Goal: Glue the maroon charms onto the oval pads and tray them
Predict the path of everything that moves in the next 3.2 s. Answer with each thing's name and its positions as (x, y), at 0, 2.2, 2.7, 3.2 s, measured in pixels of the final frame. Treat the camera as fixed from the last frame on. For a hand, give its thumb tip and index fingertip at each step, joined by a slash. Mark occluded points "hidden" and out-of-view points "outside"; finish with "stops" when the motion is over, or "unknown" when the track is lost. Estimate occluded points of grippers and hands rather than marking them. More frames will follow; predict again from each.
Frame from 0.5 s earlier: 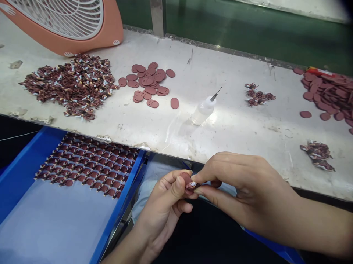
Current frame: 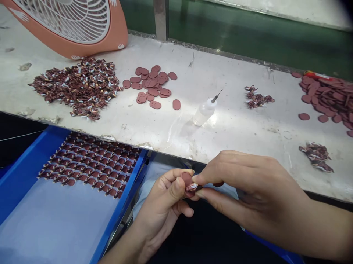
maroon oval pad: (188, 184) (71, 192) (74, 189) hidden
maroon and white charm: (193, 188) (64, 196) (66, 193) hidden
left hand: (185, 177)/(192, 179) (70, 192)/(66, 193) (74, 188)/(70, 189) (73, 153)/(54, 145)

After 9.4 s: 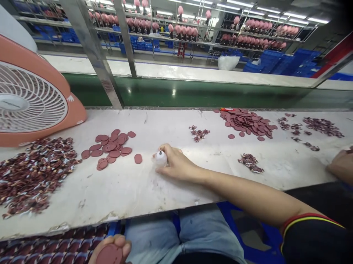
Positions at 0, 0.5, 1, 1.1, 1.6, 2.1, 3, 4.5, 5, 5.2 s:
maroon oval pad: hidden hidden (144, 248) (150, 251) outside (150, 263) (152, 252) outside stops
maroon and white charm: hidden (200, 136) (196, 175) (188, 191) (157, 258) (152, 259) (151, 249) hidden hidden hidden
right hand: (156, 172)/(155, 153) (194, 139)/(196, 137) (198, 175)/(192, 176) (190, 192)/(184, 192) (162, 262)/outside (158, 262)/outside (158, 252)/(151, 259) unknown

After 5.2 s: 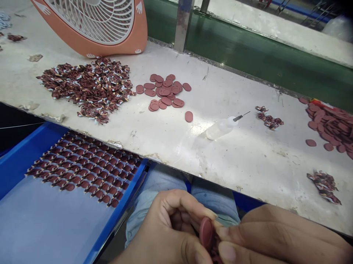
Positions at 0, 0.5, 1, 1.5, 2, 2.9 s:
maroon oval pad: (206, 232) (204, 199) (205, 198) (206, 200) (207, 198) (205, 196)
maroon and white charm: hidden (213, 205) (212, 202) (217, 206) (215, 200) (212, 197)
left hand: outside/(203, 217) (204, 199)/(206, 195) (199, 195)/(208, 190) (200, 193)/(206, 200) (203, 191)/(207, 196) (197, 187)/(206, 193)

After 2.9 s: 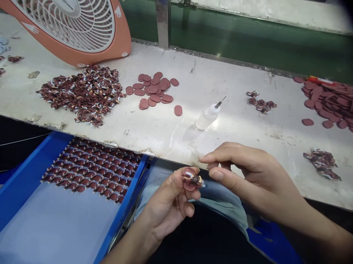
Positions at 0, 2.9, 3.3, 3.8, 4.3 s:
clear glue bottle with needle tip: (208, 117) (208, 117) (205, 120) (240, 129) (232, 196)
maroon oval pad: (189, 180) (86, 193) stops
maroon and white charm: (194, 179) (80, 191) stops
maroon oval pad: (144, 103) (144, 103) (144, 103) (158, 114) hidden
left hand: (180, 172)/(191, 177) (75, 192)/(70, 189) (130, 111)/(130, 105) (153, 112)/(151, 118) (201, 210)/(201, 206)
right hand: (208, 172)/(200, 164) (221, 162)/(221, 152) (202, 129)/(209, 110) (218, 134)/(216, 128) (208, 223)/(212, 201)

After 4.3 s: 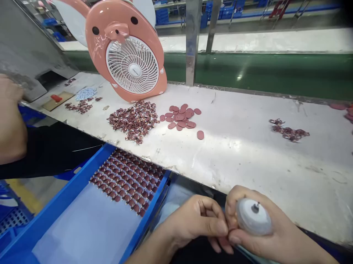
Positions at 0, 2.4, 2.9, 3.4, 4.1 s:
clear glue bottle with needle tip: (254, 218) hidden hidden (318, 256) (307, 241)
left hand: (225, 227)/(225, 229) (211, 213)/(213, 196) stops

